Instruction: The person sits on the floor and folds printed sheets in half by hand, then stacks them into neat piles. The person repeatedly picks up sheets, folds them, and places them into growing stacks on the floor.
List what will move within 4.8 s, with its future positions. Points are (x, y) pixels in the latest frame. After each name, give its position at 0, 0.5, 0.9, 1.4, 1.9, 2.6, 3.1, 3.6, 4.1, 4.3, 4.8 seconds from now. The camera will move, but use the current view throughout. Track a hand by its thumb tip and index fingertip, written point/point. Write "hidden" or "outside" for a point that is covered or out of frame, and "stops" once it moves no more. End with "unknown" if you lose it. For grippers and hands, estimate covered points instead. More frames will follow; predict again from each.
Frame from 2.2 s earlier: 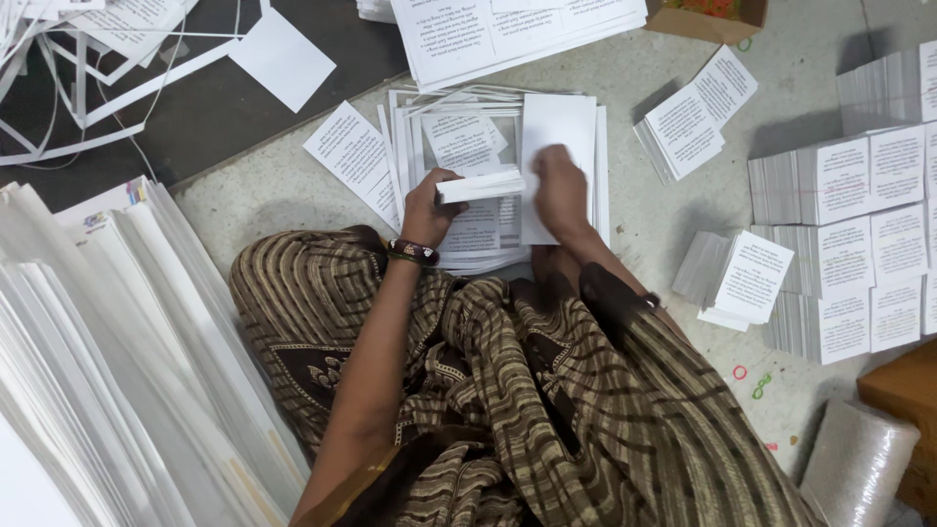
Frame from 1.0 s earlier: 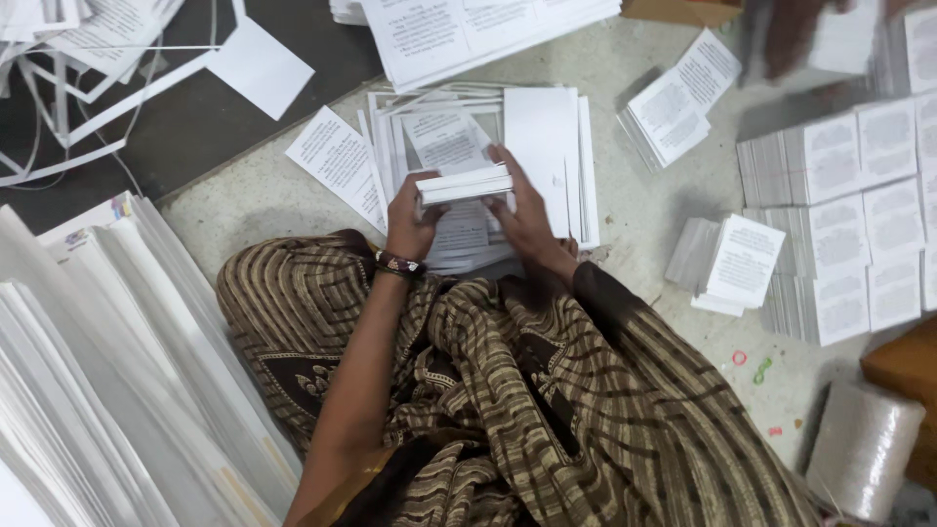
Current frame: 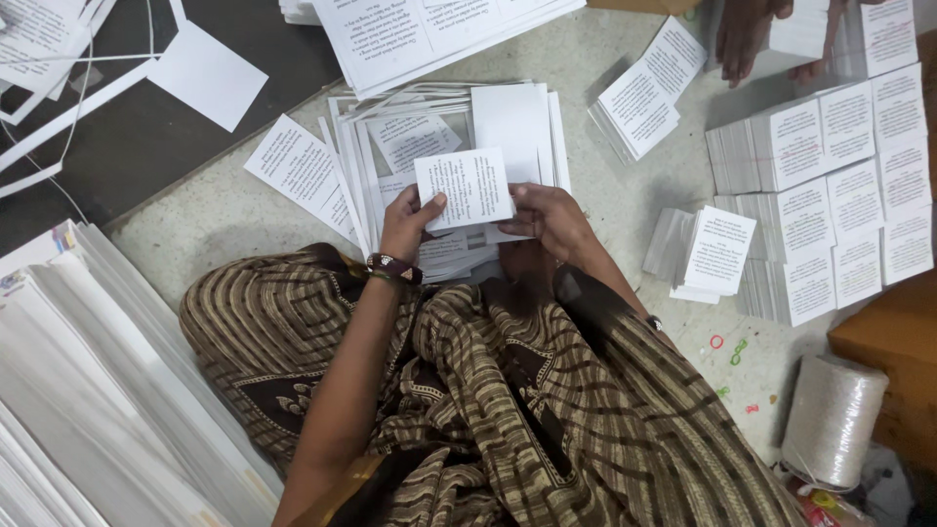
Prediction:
stack of printed cards: (464, 187) (433, 177) (444, 197) (609, 127) (638, 102) (643, 111) (643, 111) (643, 111) (643, 111) (643, 111) hidden
two-card strip with blank back: (512, 142) (512, 142) (512, 142) (512, 142) (512, 142) (472, 171) (442, 215) (486, 205) (490, 227) (487, 226) (445, 235)
left hand: (441, 198)/(441, 186) (425, 188)/(433, 177) (431, 199)/(440, 188) (431, 194)/(430, 175) (439, 197)/(437, 182) (458, 186)/(462, 185) (454, 217)/(475, 213) (445, 215)/(488, 223) (483, 258)/(487, 252) (481, 254)/(487, 253) (433, 211)/(447, 209)
right hand: (523, 188)/(504, 193) (511, 201)/(508, 202) (581, 162)/(572, 129) (634, 144)/(633, 133) (633, 136)/(671, 113) (542, 164)/(531, 165) (464, 236)/(473, 197) (503, 199)/(505, 183) (501, 224)/(498, 201) (506, 219)/(499, 204) (576, 180)/(569, 192)

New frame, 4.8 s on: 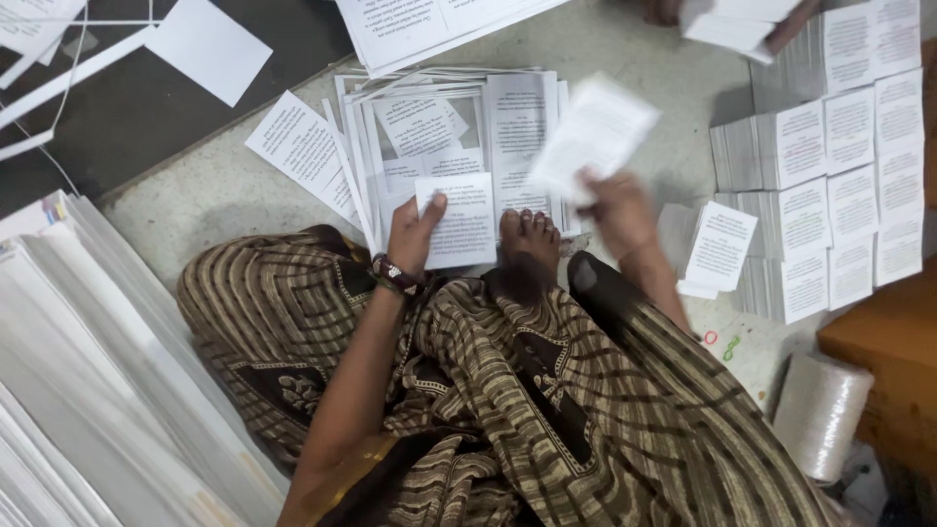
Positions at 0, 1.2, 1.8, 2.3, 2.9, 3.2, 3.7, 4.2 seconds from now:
two-card strip with blank back: (457, 220) (376, 177) (398, 177) (390, 163) hidden hidden hidden hidden
bunch of loose printed cards: (420, 124) (420, 124) (418, 103) (476, 161) (365, 136) (348, 138) (358, 141) (374, 134)
left hand: (438, 198)/(452, 196) (368, 161)/(366, 153) (394, 175)/(397, 168) (383, 157)/(386, 146) (365, 146)/(347, 135) (336, 142)/(334, 122) (346, 137)/(349, 117) (358, 139)/(366, 116)
right hand: (584, 172)/(576, 183) (405, 139)/(441, 112) (427, 81)/(436, 70) (509, 151)/(506, 144) (470, 148)/(460, 132) (437, 217)/(435, 147) (434, 216)/(426, 160) (435, 214)/(431, 181)

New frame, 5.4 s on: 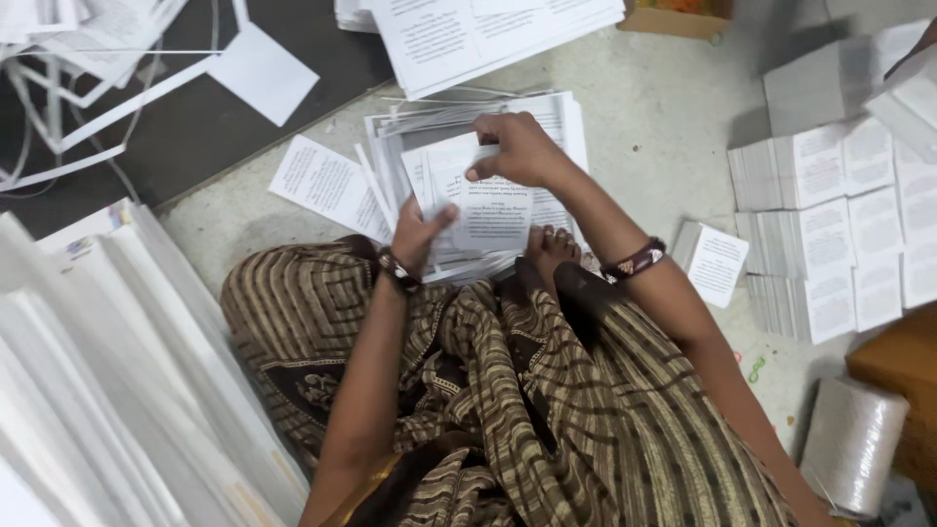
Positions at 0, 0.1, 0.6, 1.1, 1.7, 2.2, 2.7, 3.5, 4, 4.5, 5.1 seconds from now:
bunch of loose printed cards: (468, 190) (458, 189) (499, 205) (519, 170) (652, 192) (658, 210) stops
printed two-card strip: (328, 186) (328, 186) (328, 186) (328, 186) (344, 191) (343, 192) (367, 186) (385, 176) (477, 178) (595, 162) (518, 209)
single printed card: hidden hidden hidden (477, 226) (477, 226) (477, 226) (477, 226) (477, 226) (477, 226) (485, 218) (513, 208)
left hand: (445, 199)/(443, 192) (450, 208)/(442, 187) (488, 218)/(472, 176) (463, 192)/(432, 147) (322, 184)/(258, 152) (279, 167)/(266, 166) (365, 196)/(337, 183) (382, 181)/(379, 189) (464, 221)/(473, 232) (479, 221)/(453, 190) (474, 190)/(476, 187)
right hand: (470, 177)/(479, 152) (462, 167)/(469, 133) (512, 218)/(507, 191) (546, 177)/(537, 173) (665, 190)/(665, 177) (587, 175)/(600, 149) (475, 210)/(470, 190) (446, 196)/(444, 183) (492, 181)/(490, 162) (598, 181)/(601, 162) (524, 215)/(530, 189)

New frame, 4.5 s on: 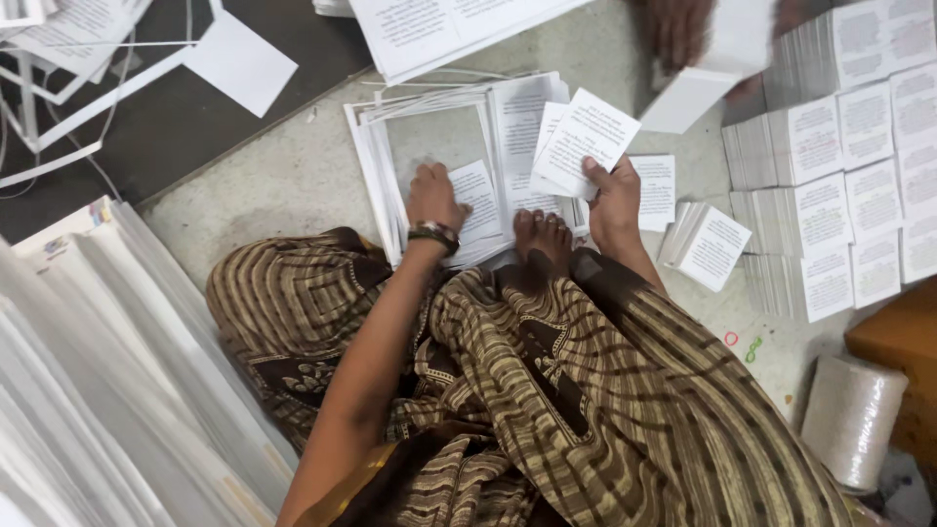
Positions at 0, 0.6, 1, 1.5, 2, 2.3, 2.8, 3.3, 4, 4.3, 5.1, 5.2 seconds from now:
printed two-card strip: (584, 142) (508, 192) (449, 194) (567, 177) (655, 186) stops
single printed card: (471, 202) (496, 190) hidden hidden hidden hidden hidden hidden hidden hidden hidden hidden
stack of long printed strips: (523, 146) (523, 146) (523, 146) (523, 146) (523, 146) (535, 138) (531, 138) (539, 145) (483, 160) (463, 159) (480, 201) (481, 203)
bunch of white paper offcut frames: (463, 168) (463, 168) (463, 168) (463, 168) (463, 168) (463, 168) (463, 168) (463, 168) (444, 161) (441, 158) stops
left hand: (470, 206)/(443, 175) (463, 174)/(464, 172) (441, 205)/(427, 179) (473, 196)/(463, 169) (506, 166)/(482, 160) (505, 156)/(475, 153) (512, 160)/(483, 149) (516, 157)/(501, 149) (466, 158)/(462, 145) (447, 151)/(443, 140) (463, 205)/(459, 188) (462, 207)/(459, 185)
right hand: (588, 162)/(591, 143) (514, 199)/(519, 172) (469, 207)/(474, 164) (587, 182)/(596, 153) (611, 168)/(631, 139) (539, 140)/(571, 123) (539, 138)/(564, 131) (546, 135)/(540, 134) (562, 92)/(558, 108) (542, 120)/(538, 98) (524, 112)/(541, 92) (526, 109)/(536, 92)

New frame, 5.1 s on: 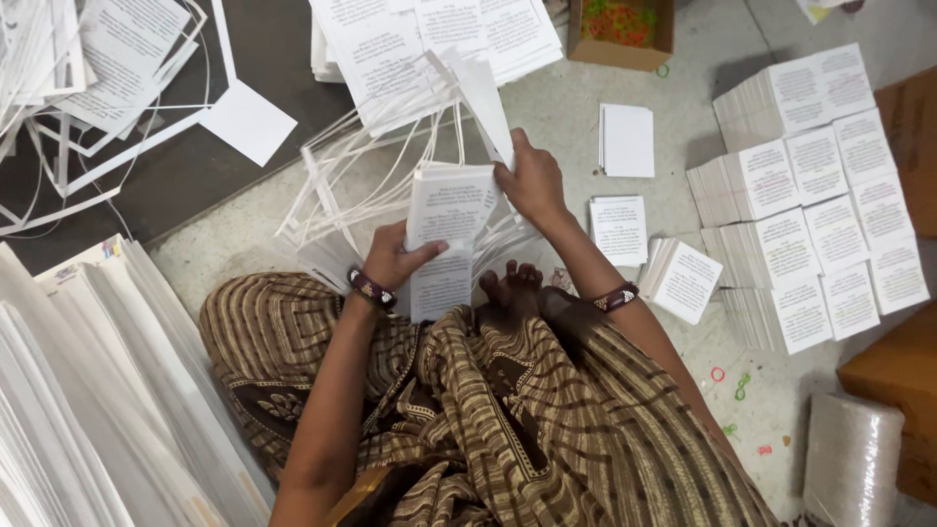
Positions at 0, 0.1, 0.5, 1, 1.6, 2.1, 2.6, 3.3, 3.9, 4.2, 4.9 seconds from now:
stack of long printed strips: (447, 237) (446, 237) (433, 225) (363, 231) (164, 165) (158, 230) (300, 178) (412, 193) (432, 171) (452, 188) (442, 200)
bunch of white paper offcut frames: (410, 198) (407, 201) (398, 155) (384, 178) (312, 257) (579, 66) hidden hidden hidden hidden hidden
left hand: (441, 246)/(438, 230) (440, 247)/(438, 227) (434, 235)/(430, 212) (380, 226)/(389, 208) (180, 171)/(218, 133) (157, 233)/(175, 202) (317, 184)/(315, 165) (421, 214)/(390, 176) (433, 215)/(419, 182) (448, 238)/(442, 203) (393, 209)/(395, 195)
right hand: (496, 162)/(512, 144) (497, 159)/(507, 145) (511, 83)/(524, 67) (455, 106)/(459, 69) (456, 188)/(449, 136) (724, 115)/(797, 98) outside (424, 210)/(424, 184) (439, 165)/(439, 150) (468, 148)/(460, 146) (493, 206)/(496, 180)

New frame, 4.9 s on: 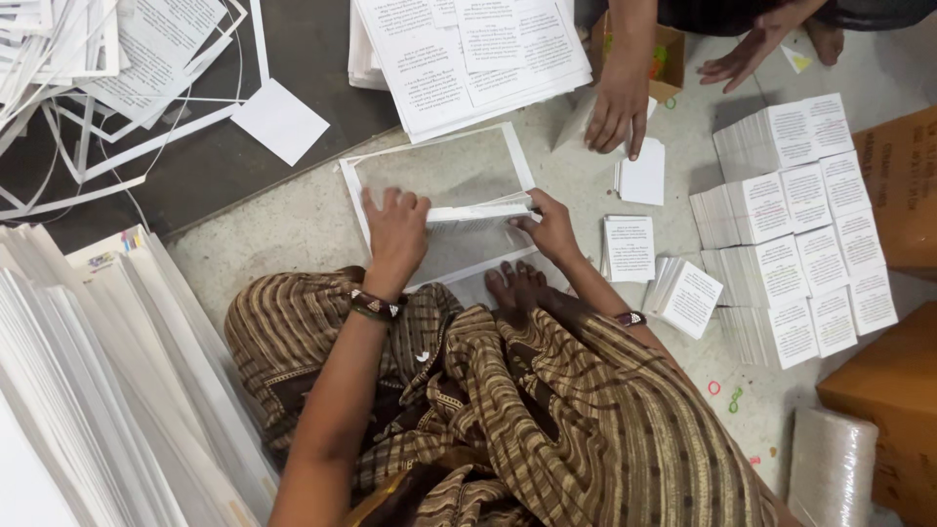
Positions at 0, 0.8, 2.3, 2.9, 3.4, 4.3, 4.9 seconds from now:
stack of long printed strips: (471, 214) (457, 213) (458, 192) (486, 262) (469, 197) (463, 209) (467, 220)
left hand: (415, 220)/(420, 206) (417, 225)/(400, 208) (443, 220)/(426, 206) (422, 265)/(433, 238) (421, 216)/(410, 194) (440, 226)/(436, 212) (459, 230)/(447, 221)
right hand: (510, 222)/(514, 197) (521, 186)/(519, 199) (481, 212)/(485, 188) (550, 257)/(531, 228) (523, 213)/(524, 181) (477, 220)/(485, 205) (481, 230)/(488, 214)

